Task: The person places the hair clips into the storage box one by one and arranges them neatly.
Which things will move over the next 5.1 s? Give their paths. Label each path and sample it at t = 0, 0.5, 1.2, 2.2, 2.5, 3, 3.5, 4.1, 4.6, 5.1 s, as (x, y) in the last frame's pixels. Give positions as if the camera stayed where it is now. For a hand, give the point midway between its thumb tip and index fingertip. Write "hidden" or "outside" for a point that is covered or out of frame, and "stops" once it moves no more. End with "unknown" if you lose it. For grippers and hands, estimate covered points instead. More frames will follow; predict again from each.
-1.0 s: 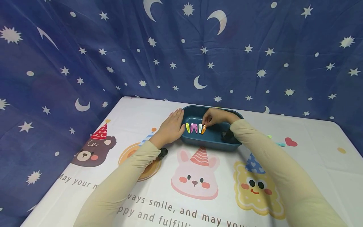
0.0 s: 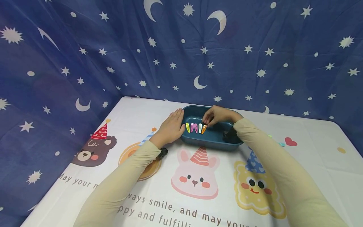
right hand: (205, 125) (204, 121) (203, 112) (216, 118) (223, 121) (239, 125) (256, 129) (265, 136) (266, 141) (266, 145)

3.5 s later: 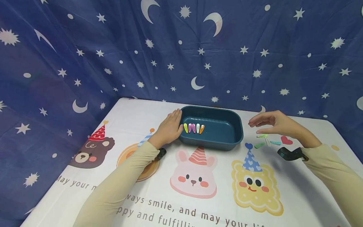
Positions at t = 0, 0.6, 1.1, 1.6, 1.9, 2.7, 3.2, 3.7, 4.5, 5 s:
right hand: (253, 128) (261, 135) (262, 140) (263, 144) (261, 143) (262, 146) (260, 144) (255, 140) (259, 144) (260, 146)

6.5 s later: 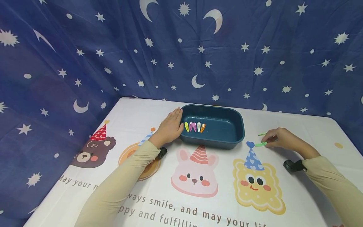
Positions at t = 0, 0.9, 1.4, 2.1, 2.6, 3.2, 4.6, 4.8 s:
green hair clip: (261, 144) (263, 144) (265, 137) (257, 122) (243, 118) (226, 119) (208, 126) (208, 126)
right hand: (263, 146) (267, 144) (268, 138) (261, 122) (245, 118) (228, 118) (209, 124) (209, 125)

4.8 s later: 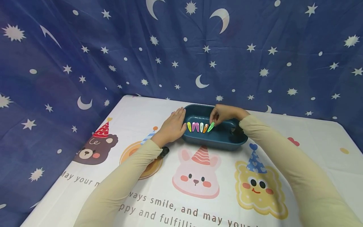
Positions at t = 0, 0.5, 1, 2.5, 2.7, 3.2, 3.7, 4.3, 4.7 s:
right hand: (212, 125) (211, 127) (210, 127) (210, 126) (210, 125) (211, 122) (211, 117) (212, 112) (220, 111)

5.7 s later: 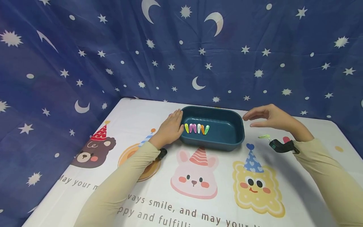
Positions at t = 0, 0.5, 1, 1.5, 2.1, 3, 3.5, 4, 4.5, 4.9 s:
right hand: (247, 123) (261, 129) (270, 135) (275, 140) (274, 142) (272, 144) (274, 143) stops

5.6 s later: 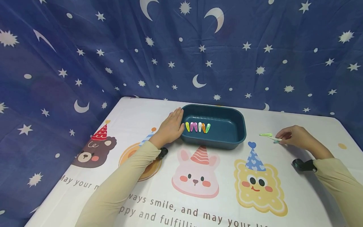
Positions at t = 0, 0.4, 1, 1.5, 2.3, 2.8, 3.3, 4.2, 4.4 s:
white hair clip: (276, 139) (276, 139) (275, 139) (276, 139) (277, 138) (279, 135) (280, 129) (264, 115) (258, 114)
right hand: (278, 141) (278, 141) (277, 141) (278, 141) (280, 139) (281, 136) (282, 130) (267, 116) (261, 115)

